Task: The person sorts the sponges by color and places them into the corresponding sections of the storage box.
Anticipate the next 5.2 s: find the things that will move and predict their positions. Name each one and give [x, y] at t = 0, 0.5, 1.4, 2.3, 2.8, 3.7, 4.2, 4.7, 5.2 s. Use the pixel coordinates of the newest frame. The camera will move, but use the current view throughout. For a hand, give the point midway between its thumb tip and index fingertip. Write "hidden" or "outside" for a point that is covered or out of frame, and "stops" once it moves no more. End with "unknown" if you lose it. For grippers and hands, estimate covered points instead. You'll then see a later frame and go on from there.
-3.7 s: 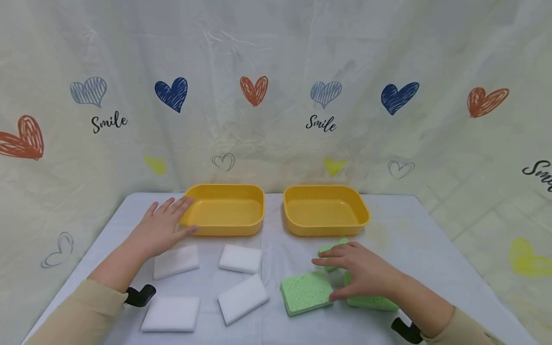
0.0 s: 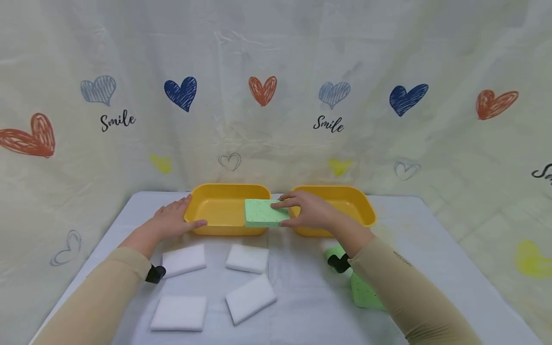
large green sponge: [267, 213] [247, 207] [225, 212] [210, 211] stops
small green sponge: [336, 256] [336, 256] [336, 256] [336, 256] [336, 256] [336, 256] [336, 256] [336, 256] [351, 255]
right hand: [284, 217] [262, 212] [236, 215] [225, 214] [227, 211] [269, 208] [317, 229] [358, 248] [357, 257]

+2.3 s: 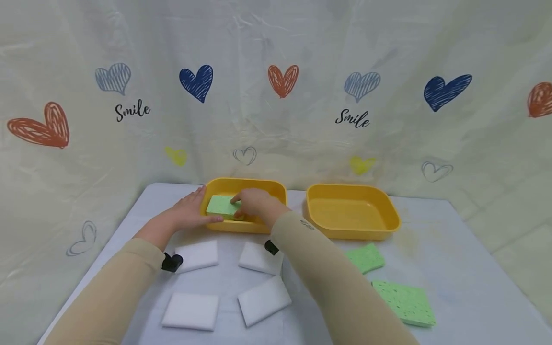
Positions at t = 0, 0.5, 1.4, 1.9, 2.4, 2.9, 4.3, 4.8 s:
small green sponge: [365, 259] [365, 259] [365, 259] [365, 259] [365, 259] [379, 269] [375, 258] [361, 248]
right hand: [240, 210] [241, 208] [286, 208] [337, 233] [381, 255] [379, 264] [379, 256] [367, 247]

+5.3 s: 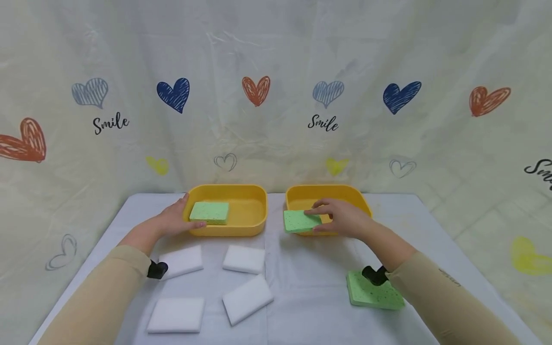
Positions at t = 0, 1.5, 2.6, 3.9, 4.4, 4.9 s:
small green sponge: [303, 221] [247, 209] [245, 212] stops
right hand: [317, 224] [258, 212] [257, 213] [291, 212] [331, 237] [364, 269]

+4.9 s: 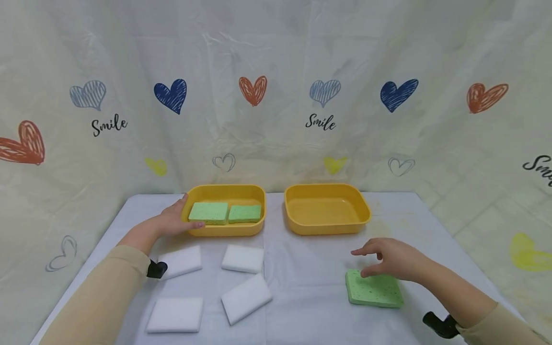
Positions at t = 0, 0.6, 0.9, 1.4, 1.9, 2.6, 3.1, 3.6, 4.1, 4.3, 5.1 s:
large green sponge: [374, 289] [373, 286] [372, 286] [368, 277] [354, 260] [318, 235] [290, 217] [255, 206] [234, 205] [231, 205] [224, 209]
right hand: [362, 267] [376, 292] [376, 292] [372, 282] [360, 266] [327, 239] [298, 222] [263, 210] [240, 209] [235, 209] [228, 210]

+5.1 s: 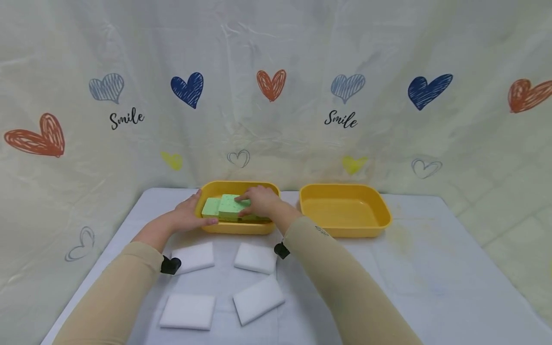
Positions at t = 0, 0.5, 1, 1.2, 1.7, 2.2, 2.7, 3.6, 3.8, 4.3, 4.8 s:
right hand: [242, 208] [246, 203] [256, 199] [261, 197] [281, 198] [323, 203] [368, 210] [388, 213] stops

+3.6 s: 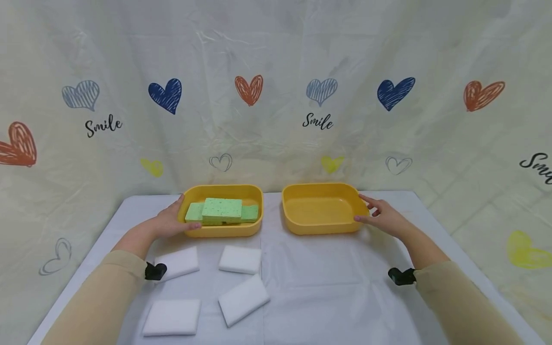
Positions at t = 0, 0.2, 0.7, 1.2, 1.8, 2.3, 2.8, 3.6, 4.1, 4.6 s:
left hand: [197, 209] [198, 209] [197, 210] [194, 206] [197, 214] [215, 235] [231, 255] [238, 260] [236, 261] [239, 257]

